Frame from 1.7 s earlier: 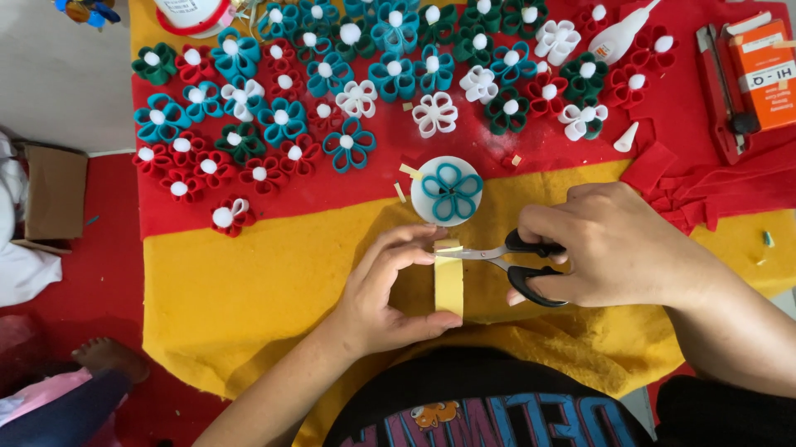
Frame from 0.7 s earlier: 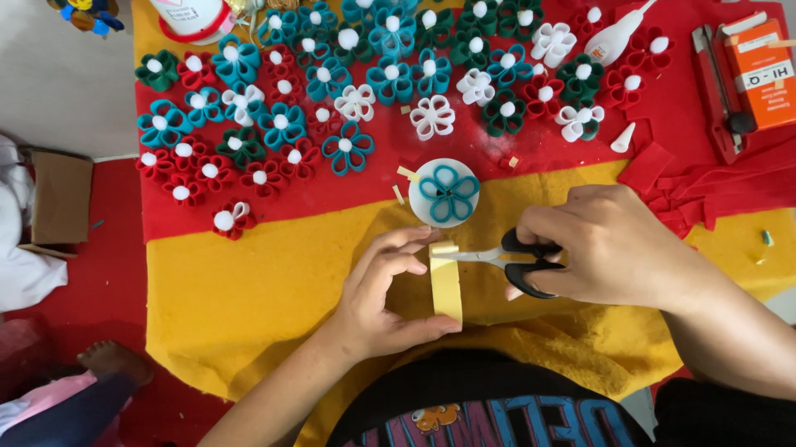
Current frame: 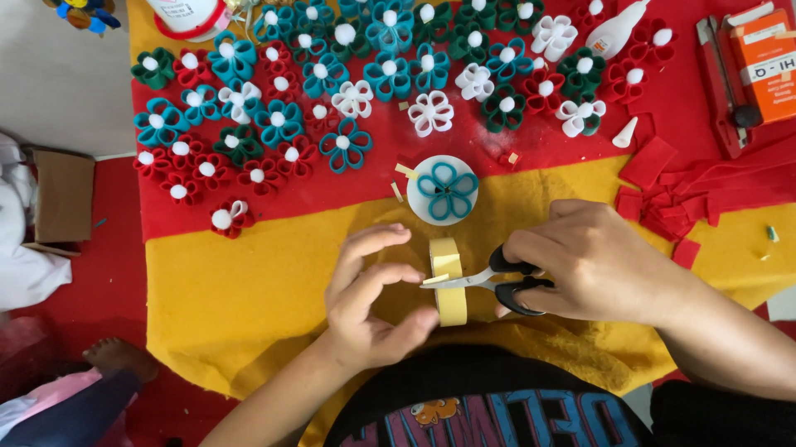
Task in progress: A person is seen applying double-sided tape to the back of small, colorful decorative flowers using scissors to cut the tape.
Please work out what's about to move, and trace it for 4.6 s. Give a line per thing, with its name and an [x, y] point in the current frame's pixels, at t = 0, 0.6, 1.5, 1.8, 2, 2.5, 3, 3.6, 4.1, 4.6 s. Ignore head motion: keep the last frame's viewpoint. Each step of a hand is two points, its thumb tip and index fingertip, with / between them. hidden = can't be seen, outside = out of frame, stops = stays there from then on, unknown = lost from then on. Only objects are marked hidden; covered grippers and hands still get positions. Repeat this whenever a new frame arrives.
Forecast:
black-handled scissors: [485, 278] [488, 277] [487, 285] [489, 284] [489, 283] [489, 282] [531, 242] [503, 254] [513, 261] [545, 235]
roll of yellow double-sided tape: [448, 283] [448, 283] [448, 283] [448, 283] [448, 283] [450, 281] [456, 283] [463, 291] [463, 287] [460, 286]
small cut strip of yellow tape: [435, 279] [434, 265] [415, 226] [408, 214] [404, 206] stops
left hand: [436, 309]/[419, 282] [427, 272]/[420, 270] [408, 199]/[389, 211] [409, 198]/[371, 221] [393, 213]/[378, 227] [432, 305]/[434, 229] [463, 349]/[447, 239] [476, 349]/[459, 239] [479, 327]/[456, 249] [471, 322]/[459, 252]
right hand: [515, 293]/[514, 259] [523, 287]/[516, 257] [525, 294]/[516, 263] [521, 291]/[521, 264] [516, 290]/[520, 261] [518, 290]/[519, 258] [512, 255]/[535, 231] [476, 258]/[502, 238] [475, 261]/[500, 245] [549, 260]/[574, 227]

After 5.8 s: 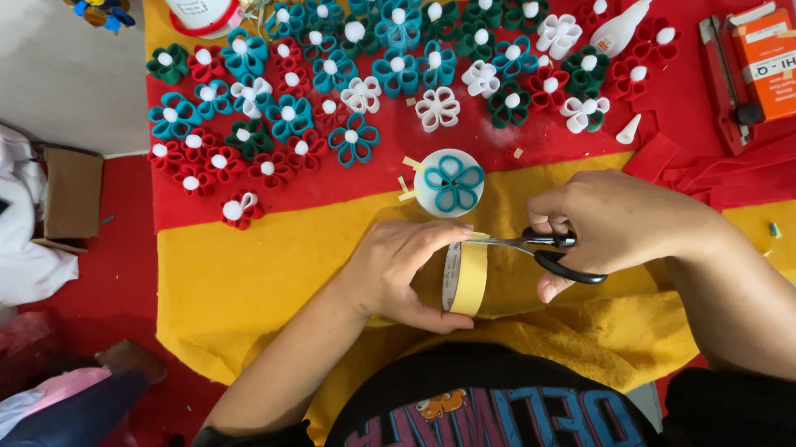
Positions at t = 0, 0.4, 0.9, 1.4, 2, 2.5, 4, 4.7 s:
black-handled scissors: [520, 245] [520, 244] [521, 243] [526, 242] [537, 233] [503, 293] [451, 306] [456, 295]
small cut strip of yellow tape: hidden hidden hidden [477, 235] [484, 224] [466, 327] [405, 320] [409, 299]
left hand: [475, 313]/[465, 231] [475, 316]/[465, 230] [475, 312]/[467, 229] [473, 317]/[459, 220] [465, 318]/[455, 216] [462, 315]/[450, 207] [381, 182]/[387, 180] [389, 317]/[382, 310]
right hand: [545, 307]/[561, 253] [545, 310]/[555, 247] [547, 305]/[560, 249] [544, 296]/[573, 250] [553, 271]/[568, 237] [521, 289]/[522, 259] [480, 300]/[483, 272] [488, 298]/[487, 269]

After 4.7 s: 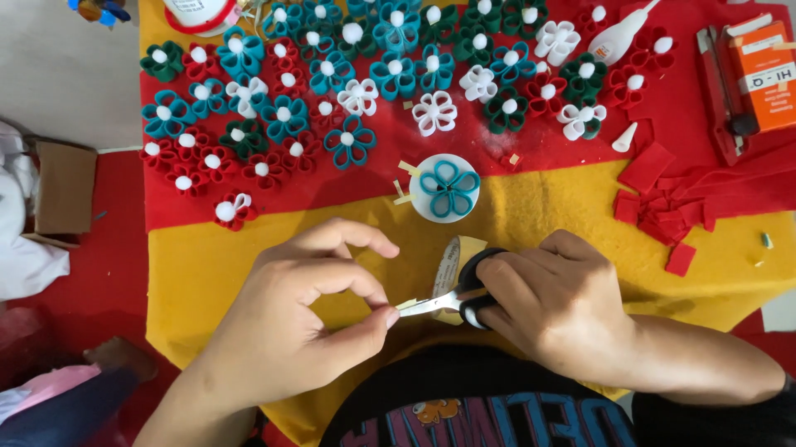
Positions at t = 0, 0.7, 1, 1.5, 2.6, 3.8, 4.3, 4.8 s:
black-handled scissors: [453, 299] [448, 312] [448, 313] [449, 314] [451, 313] [525, 252] [532, 247] [513, 264]
roll of yellow double-sided tape: [456, 272] [456, 272] [456, 272] [456, 272] [456, 272] [471, 294] [458, 286] [455, 285]
small cut strip of yellow tape: [405, 304] hidden hidden hidden [403, 187] stops
left hand: [385, 324]/[378, 316] [386, 185]/[371, 195] [404, 181]/[394, 188] [411, 187]/[391, 193] [396, 170]/[380, 190] [503, 332]/[460, 254] [482, 334]/[441, 245] [486, 333]/[448, 248]
right hand: [485, 302]/[484, 274] [477, 303]/[480, 279] [480, 306]/[481, 283] [479, 304]/[484, 278] [482, 304]/[484, 280] [483, 272]/[511, 247] [540, 295]/[545, 233] [532, 319]/[543, 253]

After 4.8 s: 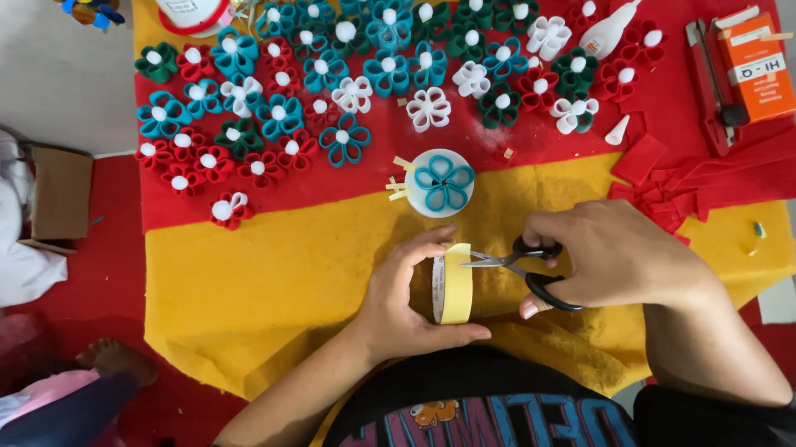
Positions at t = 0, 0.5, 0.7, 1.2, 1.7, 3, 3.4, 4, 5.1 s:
black-handled scissors: [510, 262] [509, 258] [507, 251] [503, 254] [503, 255] [505, 249] [504, 244] [487, 230] [483, 228]
roll of yellow double-sided tape: [451, 284] [452, 284] [447, 280] [452, 280] [449, 280] [451, 277] [452, 275] [420, 266] [420, 266]
small cut strip of yellow tape: hidden hidden hidden hidden hidden hidden [463, 234] [451, 232] [411, 155]
left hand: [484, 332]/[444, 247] [478, 337]/[431, 247] [473, 330]/[424, 244] [478, 325]/[431, 246] [473, 322]/[429, 248] [477, 316]/[431, 245] [490, 317]/[433, 253] [436, 255]/[430, 232] [401, 150]/[382, 154]
right hand: [530, 317]/[539, 251] [532, 315]/[545, 258] [529, 305]/[541, 248] [522, 314]/[537, 259] [525, 315]/[533, 265] [528, 300]/[545, 253] [513, 290]/[536, 248] [512, 241]/[513, 213] [505, 241]/[505, 213]

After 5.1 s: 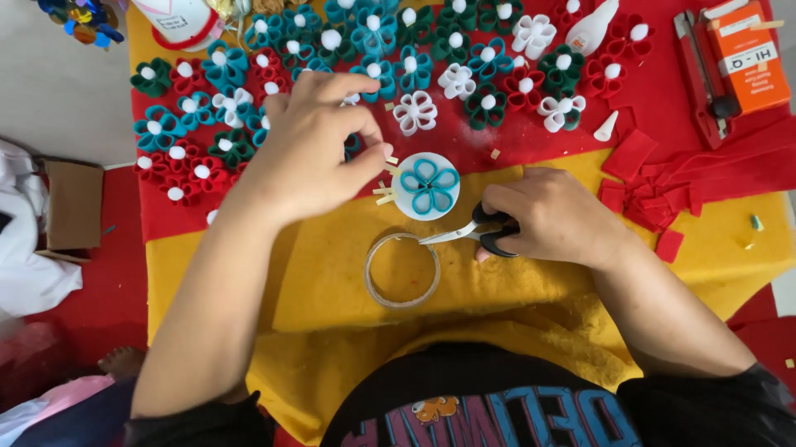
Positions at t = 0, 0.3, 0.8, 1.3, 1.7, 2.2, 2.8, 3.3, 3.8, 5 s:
black-handled scissors: [470, 230] [470, 230] [470, 230] [471, 229] [475, 236] [459, 246] [478, 240] [502, 254] [548, 229] [476, 249]
roll of yellow double-sided tape: [402, 271] [402, 271] [402, 271] [402, 271] [402, 271] [409, 258] [433, 254] [426, 269] stops
left hand: [383, 156]/[364, 161] [389, 159]/[374, 155] [396, 166]/[383, 152] [397, 159]/[386, 139] [397, 159]/[387, 112] [456, 290]/[413, 264] [472, 260]/[439, 259] [463, 278]/[431, 263] [444, 290]/[430, 246] [429, 268]/[436, 253]
right hand: [492, 242]/[491, 214] [490, 244]/[492, 215] [482, 250]/[492, 214] [485, 245]/[493, 214] [493, 240]/[491, 216] [475, 241]/[478, 224] [452, 229]/[481, 219] [480, 267]/[493, 244] [517, 250]/[560, 215] [494, 275]/[511, 222]

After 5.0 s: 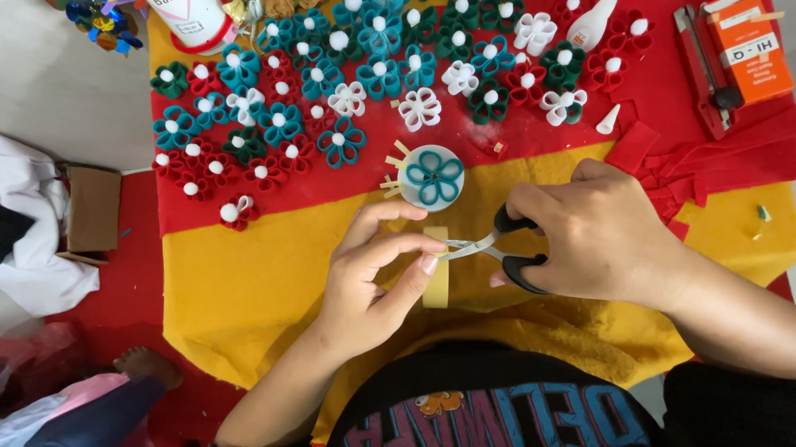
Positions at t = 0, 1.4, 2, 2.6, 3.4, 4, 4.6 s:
black-handled scissors: [483, 246] [482, 239] [483, 243] [483, 244] [482, 236] [493, 237] [509, 245]
left hand: [435, 264]/[442, 249] [438, 272]/[441, 240] [441, 275]/[444, 243] [437, 272]/[442, 249] [429, 246]/[420, 237] [445, 273]/[424, 237] [466, 318]/[430, 249]
right hand: [501, 272]/[518, 219] [493, 253]/[520, 210] [490, 251]/[525, 213] [520, 239]/[535, 220] [486, 269]/[521, 221] [497, 275]/[533, 223] [519, 289]/[548, 232]

